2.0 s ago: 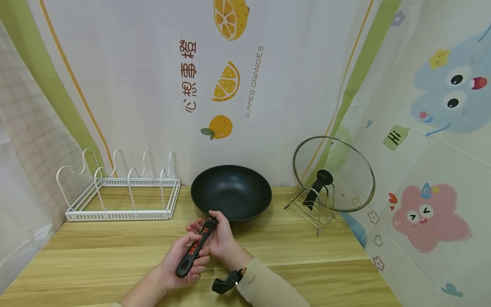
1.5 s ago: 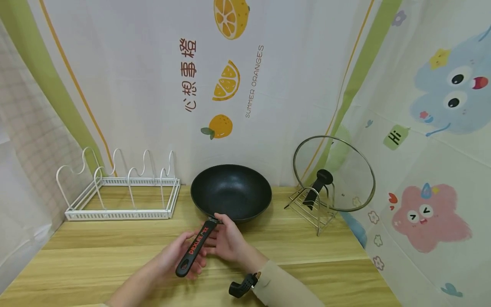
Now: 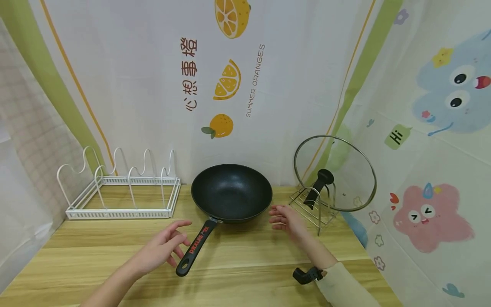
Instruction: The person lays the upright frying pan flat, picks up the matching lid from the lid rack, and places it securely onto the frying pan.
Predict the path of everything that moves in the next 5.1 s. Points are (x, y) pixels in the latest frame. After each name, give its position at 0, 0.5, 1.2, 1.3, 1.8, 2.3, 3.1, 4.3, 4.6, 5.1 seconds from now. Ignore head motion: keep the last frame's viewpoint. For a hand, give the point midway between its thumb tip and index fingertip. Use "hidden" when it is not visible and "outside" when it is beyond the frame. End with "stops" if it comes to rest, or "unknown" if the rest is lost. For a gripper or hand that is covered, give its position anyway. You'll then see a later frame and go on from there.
left hand: (186, 229) (199, 235) (201, 236) (201, 236) (201, 236) (199, 235) (194, 233) (187, 229) (185, 229) (183, 227)
right hand: (270, 208) (272, 187) (267, 185) (267, 185) (267, 186) (267, 186) (267, 187) (268, 190) stops

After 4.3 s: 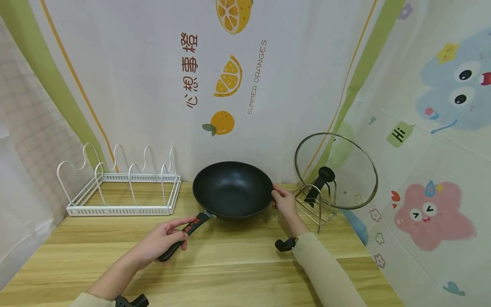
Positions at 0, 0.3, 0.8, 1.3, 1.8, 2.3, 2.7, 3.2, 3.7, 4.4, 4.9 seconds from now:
left hand: (188, 227) (186, 226) (184, 225) (181, 224) (178, 223) (176, 221) (173, 220) (172, 219) (171, 217) (169, 216) (167, 215)
right hand: (269, 188) (269, 189) (269, 190) (269, 192) (269, 193) (269, 195) (268, 197) (268, 199) (267, 200) stops

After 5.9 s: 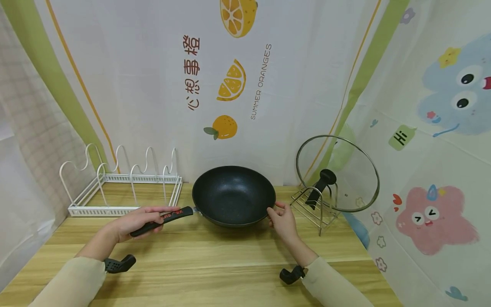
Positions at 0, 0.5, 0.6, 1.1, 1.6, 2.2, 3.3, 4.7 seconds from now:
right hand: (268, 206) (275, 202) (278, 200) (295, 188) (327, 182) (323, 188) (310, 180) (312, 180)

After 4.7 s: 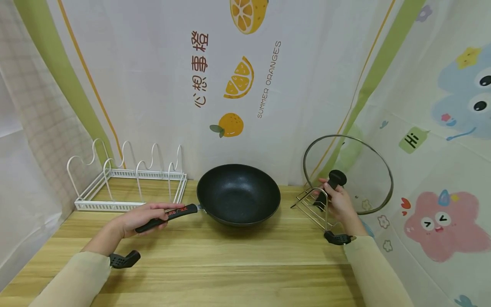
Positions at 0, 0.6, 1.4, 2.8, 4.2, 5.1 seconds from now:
glass lid with black handle: (346, 175) (352, 171) (360, 164) (363, 148) (313, 149) (280, 162)
right hand: (318, 181) (322, 181) (328, 173) (334, 158) (296, 157) (267, 163)

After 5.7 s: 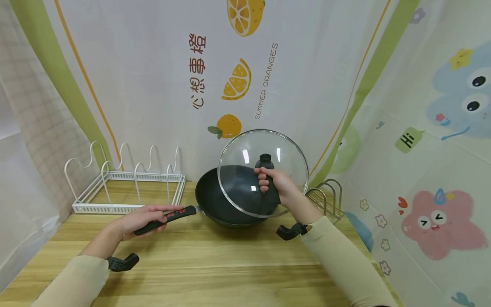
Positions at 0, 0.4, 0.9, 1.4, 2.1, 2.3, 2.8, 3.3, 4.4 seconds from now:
glass lid with black handle: (263, 172) (258, 178) (251, 183) (245, 188) (239, 191) stops
right hand: (255, 170) (251, 172) (243, 172) (237, 176) (231, 176) (230, 176) (229, 178) (229, 178) (233, 177)

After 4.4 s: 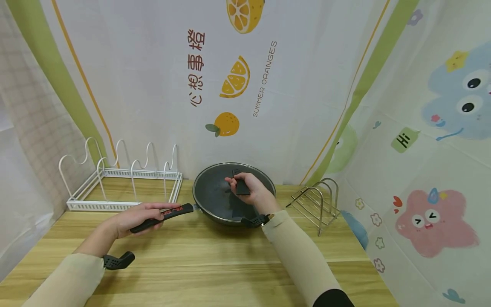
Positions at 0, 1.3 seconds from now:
right hand: (231, 176) (239, 193)

